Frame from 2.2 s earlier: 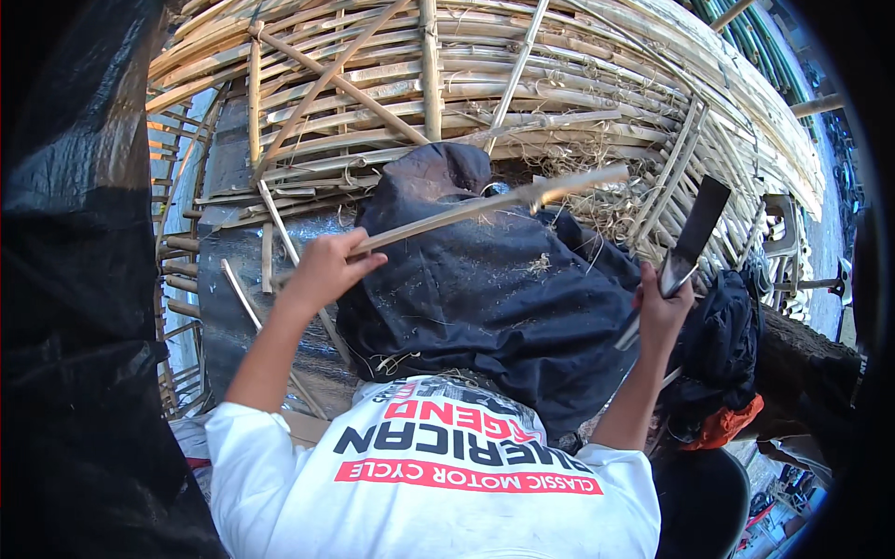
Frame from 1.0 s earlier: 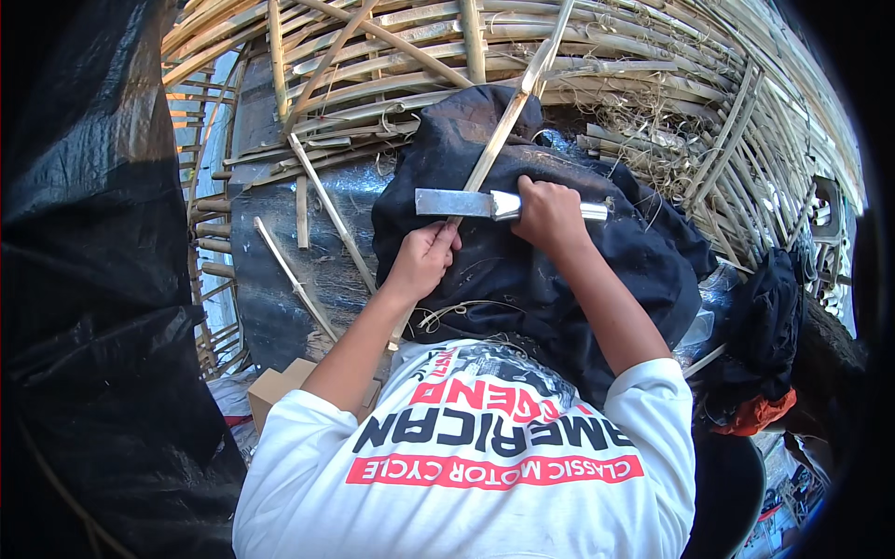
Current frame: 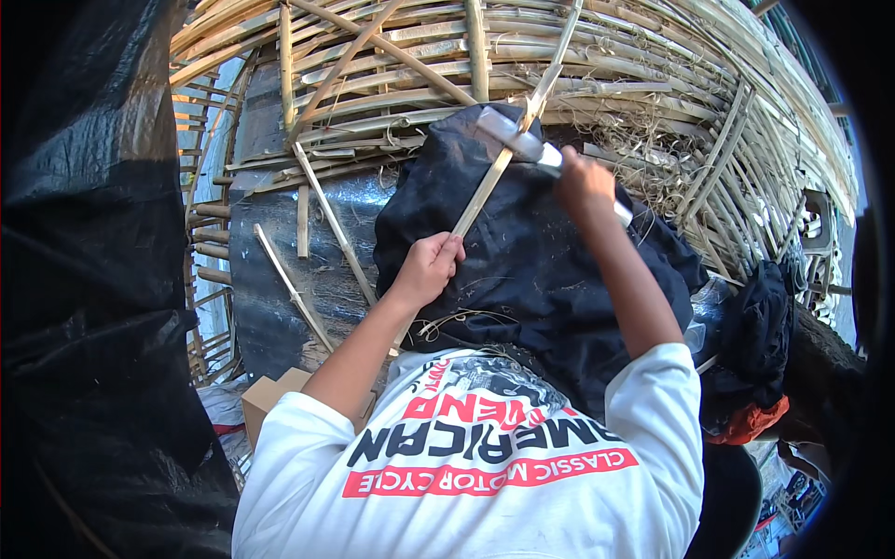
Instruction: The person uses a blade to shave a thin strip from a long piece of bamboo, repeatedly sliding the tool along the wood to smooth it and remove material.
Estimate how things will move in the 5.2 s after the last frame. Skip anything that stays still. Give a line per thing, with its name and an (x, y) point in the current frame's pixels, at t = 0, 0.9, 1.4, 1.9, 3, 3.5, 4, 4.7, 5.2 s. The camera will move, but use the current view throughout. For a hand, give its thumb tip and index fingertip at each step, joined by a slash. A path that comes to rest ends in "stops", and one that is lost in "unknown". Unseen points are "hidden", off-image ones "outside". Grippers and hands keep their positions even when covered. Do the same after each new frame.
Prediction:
long bamboo strip: (478, 200) (475, 200) (481, 191) (482, 182) (489, 185) (485, 182) (485, 178) (490, 174) (481, 171)
metal-handled knife: (552, 158) (543, 172) (569, 169) (563, 141) (566, 153) (564, 154) (565, 174) (568, 139) (629, 166)
right hand: (560, 178)/(561, 169) (579, 157)/(581, 152) (566, 198)/(575, 183) (571, 157)/(575, 148) (563, 182)/(567, 178) (562, 160)/(570, 159) (556, 184)/(568, 181) (568, 152)/(574, 144) (612, 173)/(618, 176)

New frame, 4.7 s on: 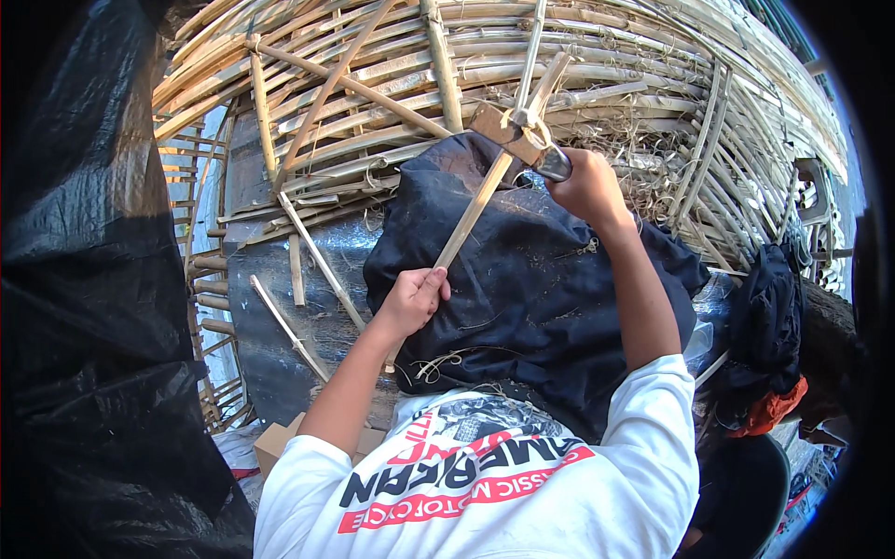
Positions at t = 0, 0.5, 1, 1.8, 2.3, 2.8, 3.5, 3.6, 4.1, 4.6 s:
long bamboo strip: (474, 210) (465, 208) (496, 169) (379, 244) (502, 284) (486, 234) (480, 213) (483, 209) (484, 211) (493, 203)
metal-handled knife: (551, 162) (616, 182) (607, 294) (586, 301) (623, 265) (600, 201) (507, 234) (506, 238) (517, 227) (600, 145)
left hand: (439, 265)/(441, 298) (436, 263)/(442, 297) (484, 236)/(501, 256) (532, 282)/(538, 275) (454, 371)/(433, 346) (412, 317)/(397, 327) (421, 317)/(413, 321) (421, 317)/(413, 321) (423, 317)/(413, 328) (426, 316)/(419, 318)
right hand: (553, 176)/(558, 167) (600, 192)/(606, 193) (574, 300)/(589, 304) (553, 313)/(562, 296) (603, 277)/(617, 266) (584, 217)/(597, 202) (516, 251)/(524, 242) (515, 254)/(523, 245) (523, 239)/(527, 232) (588, 169)/(597, 171)

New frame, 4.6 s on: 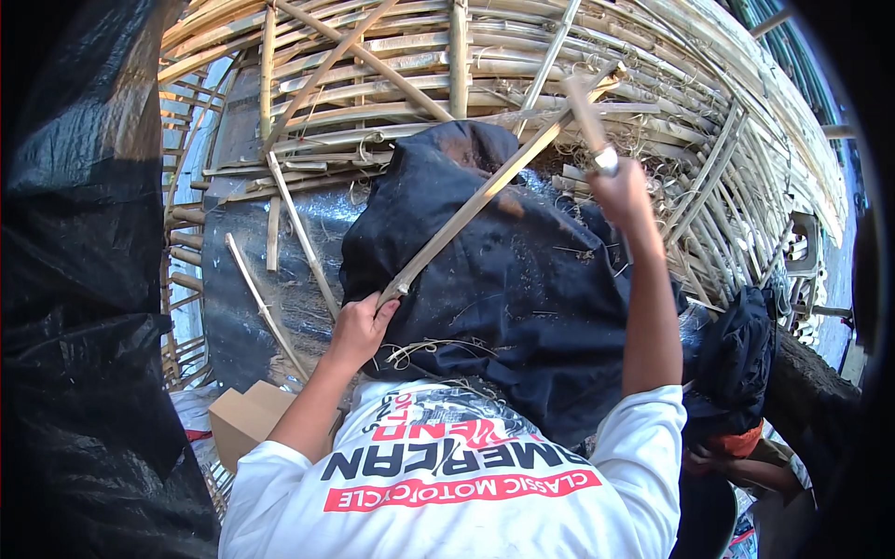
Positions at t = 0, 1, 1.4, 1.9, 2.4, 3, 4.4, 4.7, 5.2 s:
metal-handled knife: (604, 158) (608, 138) (507, 205) (509, 196) (533, 181) (518, 196) (549, 186) (567, 161) (530, 176)
right hand: (588, 179)/(596, 182) (606, 167)/(608, 168) (524, 218)/(531, 211) (526, 203)/(533, 195) (540, 195)/(551, 190) (532, 214)/(540, 205) (532, 199)/(566, 190) (552, 172)/(584, 175) (516, 191)/(546, 173)

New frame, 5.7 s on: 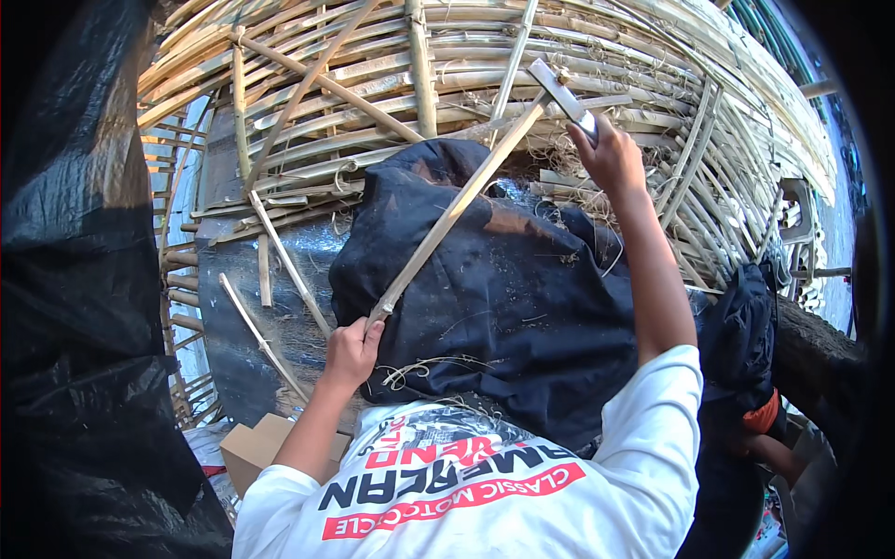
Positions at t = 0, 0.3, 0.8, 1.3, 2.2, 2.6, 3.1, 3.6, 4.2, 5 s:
long bamboo strip: (460, 204) (454, 201) (456, 204) (453, 204) (462, 201) (460, 200) (462, 201) (465, 200) (472, 233) (476, 259)
metal-handled knife: (586, 126) (525, 162) (503, 195) (510, 196) (581, 145) (546, 176) (596, 126) (569, 181) (600, 233) (601, 251)
left hand: (382, 321)/(373, 334) (380, 323)/(371, 335) (365, 316)/(359, 341) (365, 317)/(357, 341) (374, 316)/(362, 337) (379, 319)/(369, 335) (381, 316)/(368, 330) (379, 314)/(367, 327) (366, 321)/(351, 321) (358, 335)/(343, 326)
right hand: (566, 129)/(591, 133) (514, 180)/(544, 162) (491, 210)/(518, 186) (499, 216)/(527, 187) (567, 159)/(595, 140) (538, 182)/(568, 168) (578, 132)/(604, 133) (561, 187)/(587, 169) (590, 236)/(589, 237) (598, 242)/(591, 254)

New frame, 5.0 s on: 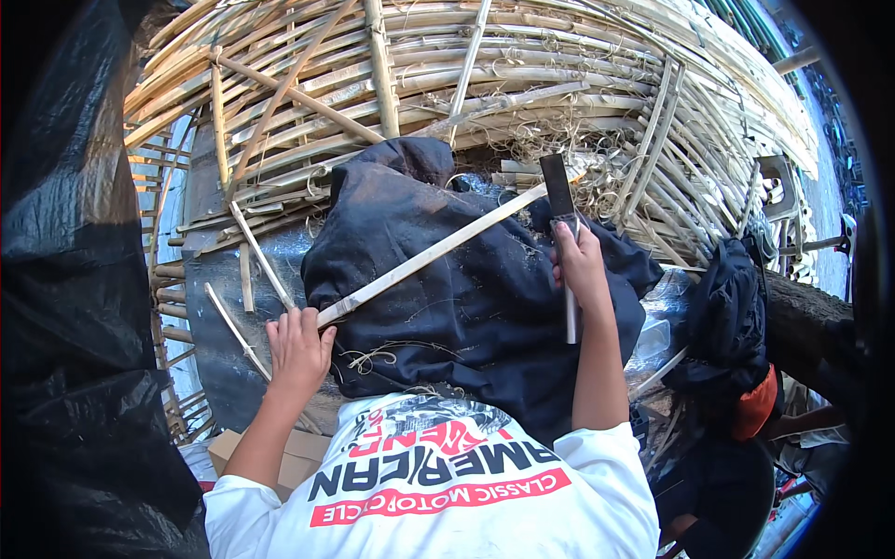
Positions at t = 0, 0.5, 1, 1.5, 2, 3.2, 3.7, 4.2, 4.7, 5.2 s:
long bamboo strip: (441, 247) (441, 243) (446, 242) (437, 249) (447, 239) (451, 225) (435, 248) (431, 274) (441, 260) (452, 255)
metal-handled knife: (565, 231) (531, 245) (503, 251) (535, 246) (536, 238) (469, 268) (531, 268) (541, 267) (549, 253) (550, 260)
left hand: (330, 326)/(315, 317) (337, 326)/(318, 320) (340, 327)/(322, 315) (337, 329)/(319, 321) (341, 328)/(323, 316) (347, 328)/(329, 317) (331, 332)/(321, 330) (330, 331)/(305, 330) stops
right hand: (560, 221)/(556, 234) (523, 234)/(519, 245) (497, 245)/(501, 259) (527, 235)/(524, 252) (515, 235)/(515, 250) (433, 283)/(448, 287) (519, 265)/(520, 276) (532, 260)/(531, 274) (541, 239)/(538, 254) (544, 246)/(541, 264)

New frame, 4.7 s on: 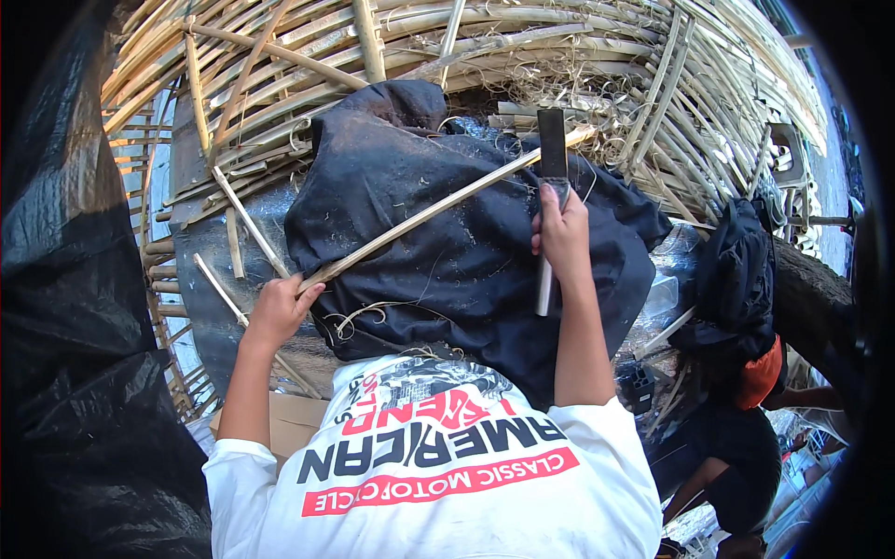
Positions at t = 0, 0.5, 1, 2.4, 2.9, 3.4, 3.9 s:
long bamboo strip: (436, 208) (448, 203) (449, 204) (443, 185) (454, 191) stops
metal-handled knife: (554, 200) (555, 207) (559, 197) (447, 248) (519, 221) (535, 182) (567, 157)
left hand: (323, 284)/(297, 296) (327, 284)/(300, 295) (332, 283)/(309, 293) (357, 281)/(332, 290) (368, 303)/(330, 289) (368, 303)/(334, 286) (355, 291)/(334, 278)
right hand: (545, 185)/(541, 201) (549, 192)/(546, 211) (550, 186)/(546, 204) (427, 250)/(440, 261) (508, 216)/(509, 230) (522, 173)/(525, 188) (559, 144)/(557, 163)

